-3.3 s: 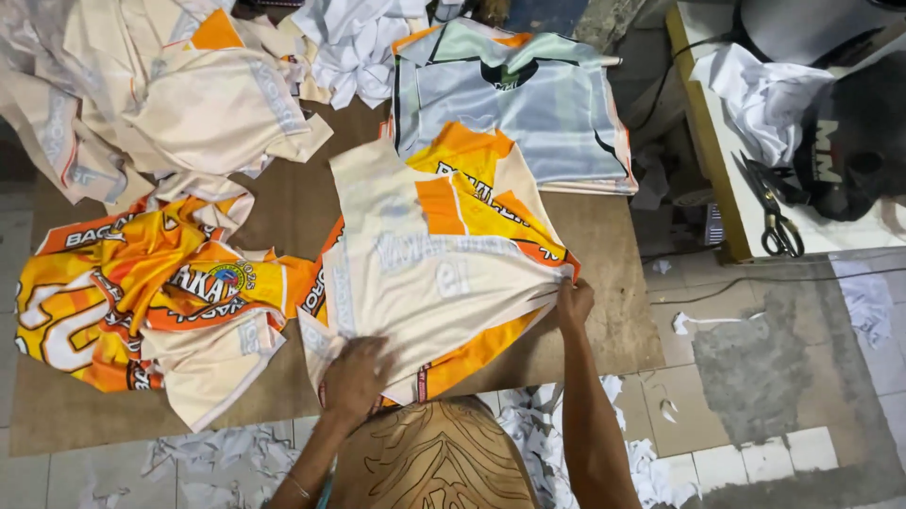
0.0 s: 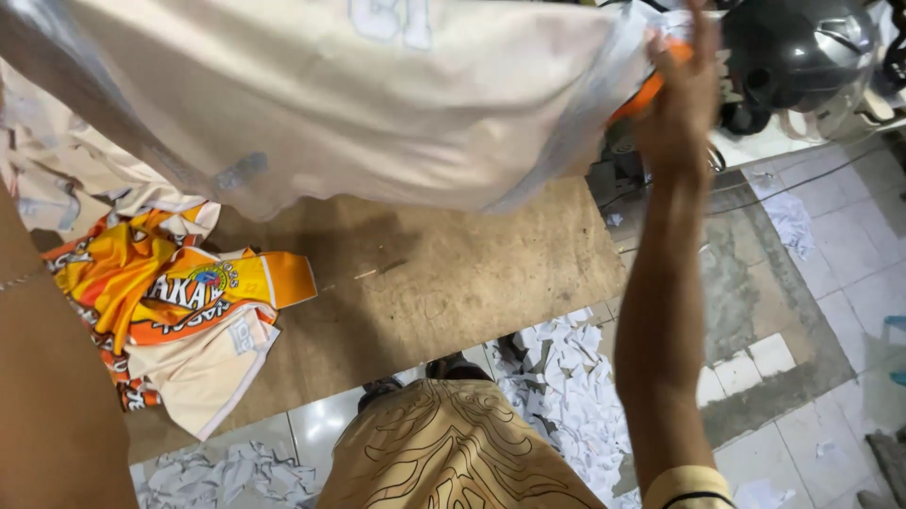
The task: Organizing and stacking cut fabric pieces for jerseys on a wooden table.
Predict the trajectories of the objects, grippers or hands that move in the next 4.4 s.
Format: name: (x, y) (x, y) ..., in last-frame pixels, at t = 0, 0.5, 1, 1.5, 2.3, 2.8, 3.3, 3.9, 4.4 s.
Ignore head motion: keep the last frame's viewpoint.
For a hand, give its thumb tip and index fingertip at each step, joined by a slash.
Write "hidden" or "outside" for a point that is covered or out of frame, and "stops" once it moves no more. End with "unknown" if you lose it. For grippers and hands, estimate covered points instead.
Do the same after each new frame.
cream inside-out jersey panel pair, number 19: (382, 85) (173, 104) (364, 86) (478, 84) (500, 68) (457, 78) (453, 99) stops
right hand: (640, 60)/outside (427, 141)/(425, 127) (630, 30)/outside outside outside (603, 60)/(613, 52) (534, 208)/(538, 189) (485, 256)/(494, 237) (468, 283)/(474, 260)

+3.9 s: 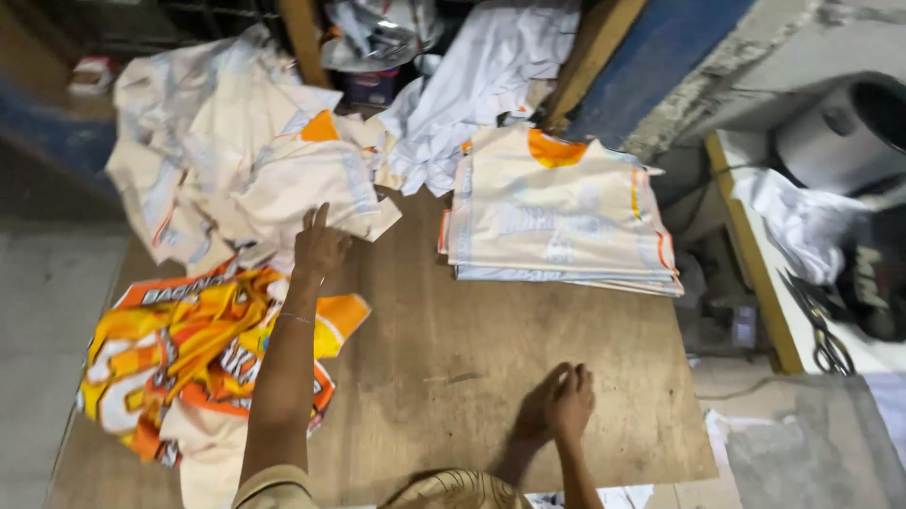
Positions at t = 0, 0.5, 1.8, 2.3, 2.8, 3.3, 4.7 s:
orange Team Lakay front panel, number 15: (304, 184) (308, 188) (542, 208) (472, 304) (471, 307) (469, 306) (531, 300)
orange Team Lakay front panel, number 02: (234, 389) (234, 389) (234, 389) (234, 389) (234, 389) (256, 387) (490, 252)
left hand: (346, 239)/(343, 232) (309, 242)/(303, 239) (648, 180)/(696, 160) (425, 441)/(416, 404) (379, 418)/(380, 422) (222, 406)/(221, 402) (380, 180)/(384, 188)
right hand: (557, 379)/(571, 362) (534, 405)/(546, 382) (525, 375)/(523, 357) (509, 395)/(510, 375) (524, 377)/(531, 355) (507, 386)/(509, 365) (708, 303)/(718, 302)

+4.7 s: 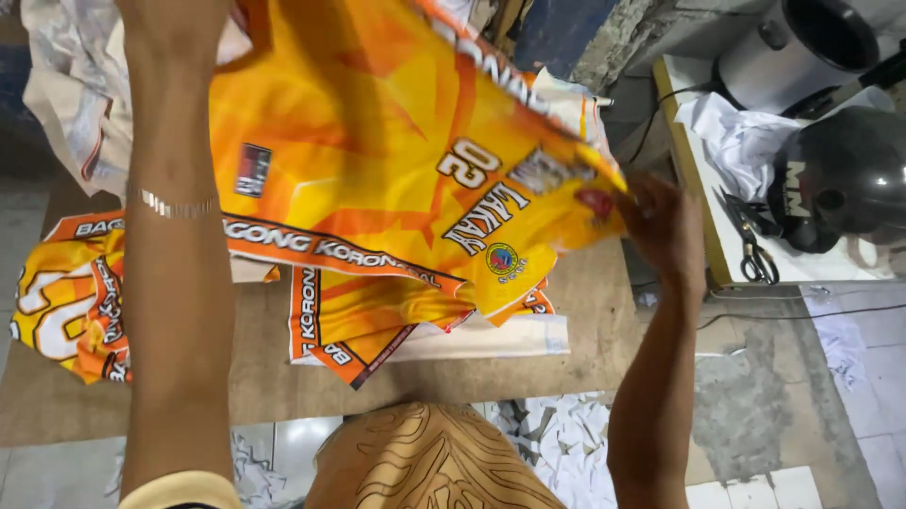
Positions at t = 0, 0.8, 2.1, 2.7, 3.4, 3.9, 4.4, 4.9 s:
orange Team Lakay front panel, number 02: (403, 156) (346, 178) (279, 128) stops
orange Team Lakay front panel, number 07: hidden (165, 262) (543, 22) (361, 246) (333, 259) (327, 252) (332, 256) (406, 265)
orange jersey back panel, large number 07: (64, 304) (64, 304) (64, 304) (64, 304) (97, 303) (119, 309) (119, 317) (128, 320)
left hand: (257, 53)/(263, 63) (184, 307)/(155, 308) unknown
right hand: (617, 201)/(627, 200) (392, 62)/(370, 54) outside/(846, 1) (420, 304)/(423, 290) (417, 291)/(421, 295) (391, 299)/(398, 304) (401, 317)/(414, 321) (529, 293)/(537, 301)

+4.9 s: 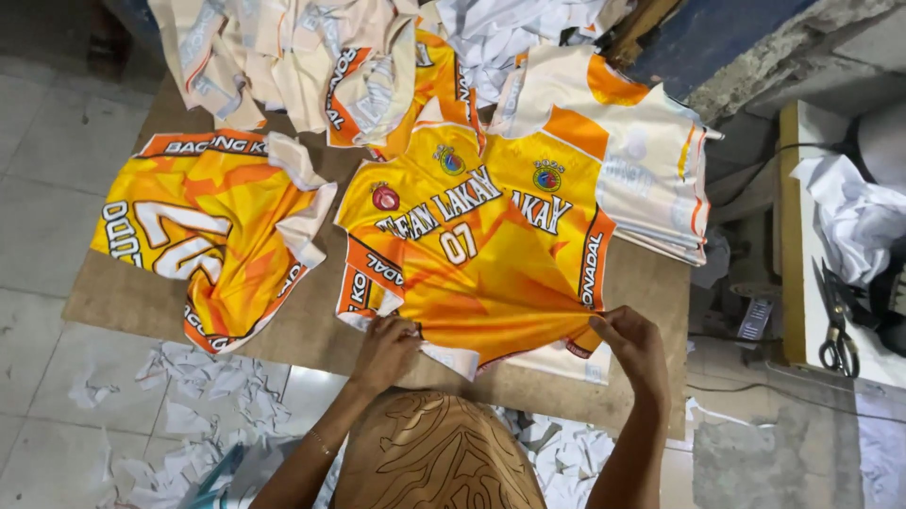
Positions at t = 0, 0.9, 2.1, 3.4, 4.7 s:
orange Team Lakay front panel, number 07: (474, 254) (643, 158) (510, 222) (505, 304) (505, 304)
orange jersey back panel, large number 07: (198, 240) (198, 240) (198, 240) (420, 204) (488, 215)
left hand: (420, 349)/(422, 341) (417, 233)/(404, 231) (359, 270)/(358, 258) (257, 148)/(279, 118) (413, 247)/(414, 243)
right hand: (592, 317)/(598, 327) (551, 288)/(556, 266) (582, 348)/(583, 339) (774, 378)/(742, 368) (592, 294)/(588, 297)

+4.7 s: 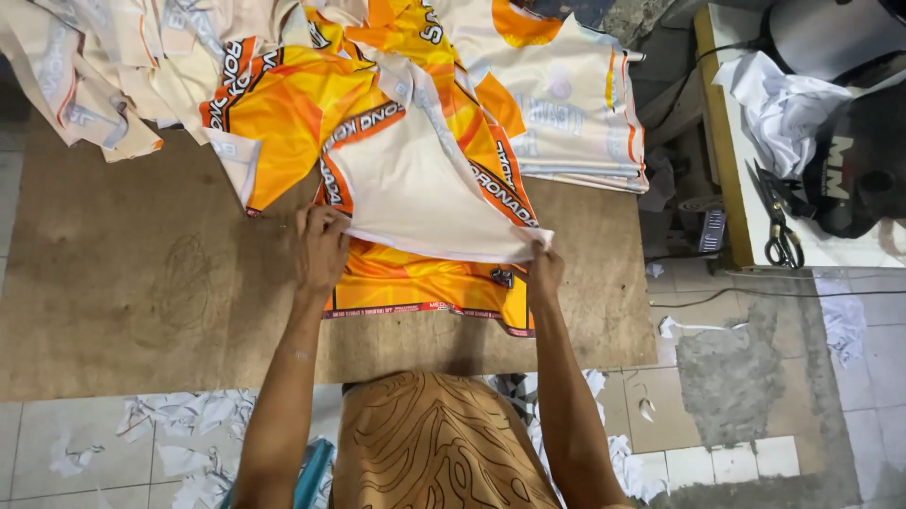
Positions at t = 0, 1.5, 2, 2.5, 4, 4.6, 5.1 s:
orange Team Lakay front panel, number 07: (432, 283) (454, 84) (457, 115) (459, 145) (434, 264) (430, 271) (546, 214)
orange jersey back panel, large number 07: (418, 184) (491, 193) (340, 141) (214, 98) (329, 148) (327, 155) hidden
left hand: (344, 235)/(345, 230) (335, 250)/(327, 219) unknown
right hand: (538, 241)/(537, 244) (842, 13)/outside unknown

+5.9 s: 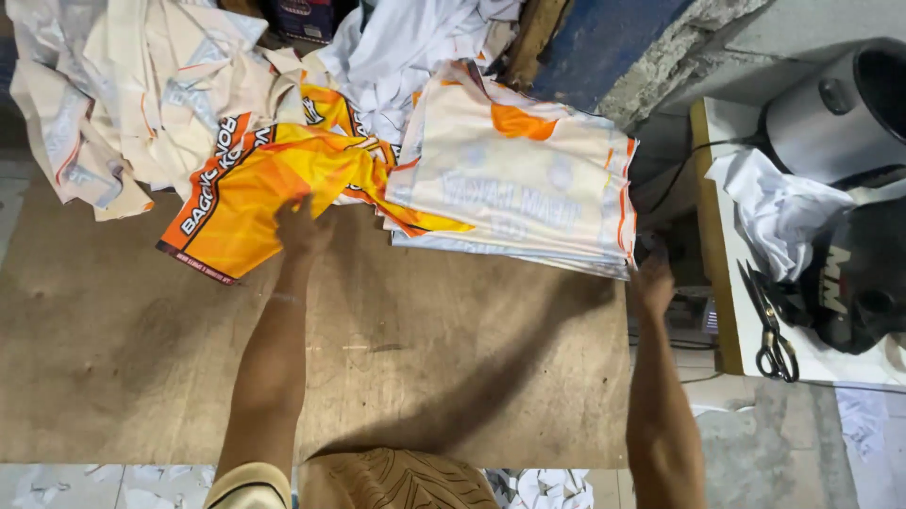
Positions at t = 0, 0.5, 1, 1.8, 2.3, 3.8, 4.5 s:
orange Team Lakay front panel, number 15: (283, 181) (330, 287) (208, 262) (153, 289) stops
orange Team Lakay front panel, number 02: (319, 110) (319, 110) (319, 110) (319, 110) (435, 271) (495, 253) (494, 259)
left hand: (335, 215)/(310, 189) (314, 423)/(318, 420) (90, 326)/(77, 334) (372, 249)/(369, 226) (327, 204)/(336, 175) (399, 362)/(386, 313) (183, 78)/(177, 84)
right hand: (628, 264)/(643, 264) (494, 318)/(509, 301) (461, 348)/(471, 327) (439, 360)/(459, 322) (525, 235)/(535, 241) (508, 381)/(550, 370) (471, 418)/(492, 391)

